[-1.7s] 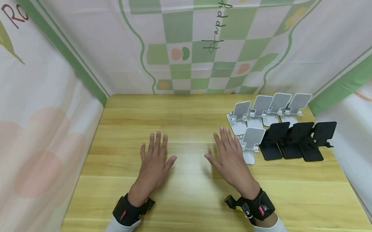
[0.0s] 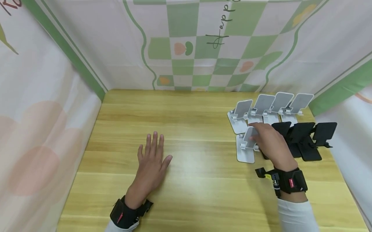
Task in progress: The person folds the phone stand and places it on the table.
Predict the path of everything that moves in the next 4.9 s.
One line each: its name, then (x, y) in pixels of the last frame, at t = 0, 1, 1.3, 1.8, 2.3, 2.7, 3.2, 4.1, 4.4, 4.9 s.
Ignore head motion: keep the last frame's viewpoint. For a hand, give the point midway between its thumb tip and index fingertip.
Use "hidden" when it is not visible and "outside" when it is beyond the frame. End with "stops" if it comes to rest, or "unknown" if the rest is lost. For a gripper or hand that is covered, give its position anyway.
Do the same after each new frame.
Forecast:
white folding phone stand: (247, 144) (244, 141) (235, 140) (217, 145) (210, 149) (210, 150) (205, 146) (205, 147) stops
right hand: (257, 132) (255, 132) (246, 130) (227, 137) (217, 141) (216, 141) (214, 136) (212, 139) (211, 138) (211, 136)

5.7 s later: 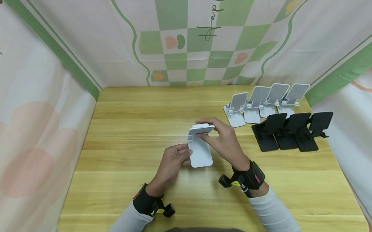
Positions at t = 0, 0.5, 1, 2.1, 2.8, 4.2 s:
white folding phone stand: (200, 146) (198, 146) (196, 144) (184, 137) (184, 137) (188, 141)
left hand: (199, 149) (197, 149) (195, 145) (184, 140) (184, 140) (186, 143)
right hand: (204, 130) (203, 130) (202, 132) (194, 146) (193, 148) (201, 141)

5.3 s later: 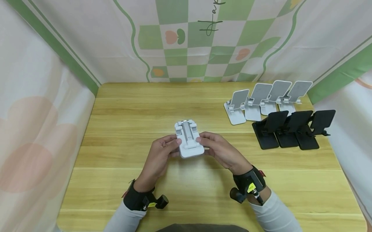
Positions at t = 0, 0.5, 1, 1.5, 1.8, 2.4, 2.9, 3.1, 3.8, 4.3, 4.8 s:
white folding phone stand: (188, 139) (189, 139) (182, 138) (158, 111) (142, 103) (128, 102) (129, 103) stops
left hand: (186, 139) (186, 140) (180, 138) (157, 134) (151, 134) (142, 135) (142, 135) (144, 136) (163, 137) (161, 140) (160, 140)
right hand: (201, 138) (201, 141) (195, 139) (170, 113) (154, 106) (140, 104) (141, 106) (142, 106) (207, 100) (261, 116) (275, 120)

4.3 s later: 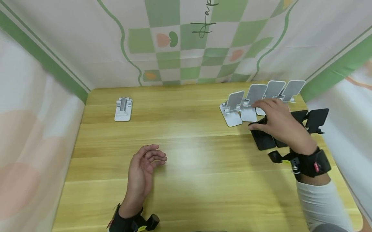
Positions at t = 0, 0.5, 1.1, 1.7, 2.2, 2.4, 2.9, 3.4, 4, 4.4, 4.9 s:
black folding phone stand: (263, 135) (264, 133) (263, 132) (250, 134) (216, 137) (208, 138) (201, 140) (199, 140) stops
left hand: (157, 148) (156, 148) (156, 149) (169, 149) (187, 147) (196, 151) stops
right hand: (258, 118) (271, 121) (274, 125) (262, 127) (229, 123) (220, 123) (207, 125) (206, 128) (202, 129) stops

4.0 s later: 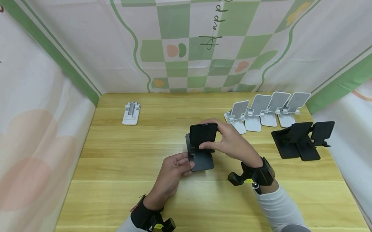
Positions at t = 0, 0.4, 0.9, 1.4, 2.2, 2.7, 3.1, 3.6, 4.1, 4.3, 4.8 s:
black folding phone stand: (201, 146) (200, 146) (200, 146) (201, 147) (202, 148) (200, 147) (197, 148) (196, 148) (192, 146) (190, 144) (185, 140)
left hand: (200, 159) (200, 159) (199, 159) (200, 159) (201, 161) (200, 159) (199, 158) (198, 157) (195, 154) (193, 153) (188, 149)
right hand: (206, 136) (205, 138) (206, 138) (205, 137) (205, 135) (205, 131) (205, 131) (204, 133) (201, 138) (200, 140) (195, 144)

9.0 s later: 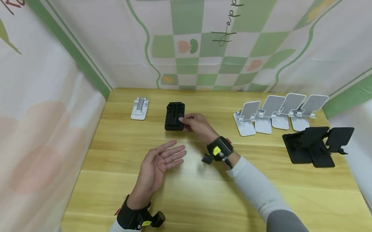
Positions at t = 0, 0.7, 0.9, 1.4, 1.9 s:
black folding phone stand: (175, 116) (157, 109) stops
right hand: (186, 120) (168, 113) (169, 113) (170, 115) (195, 109)

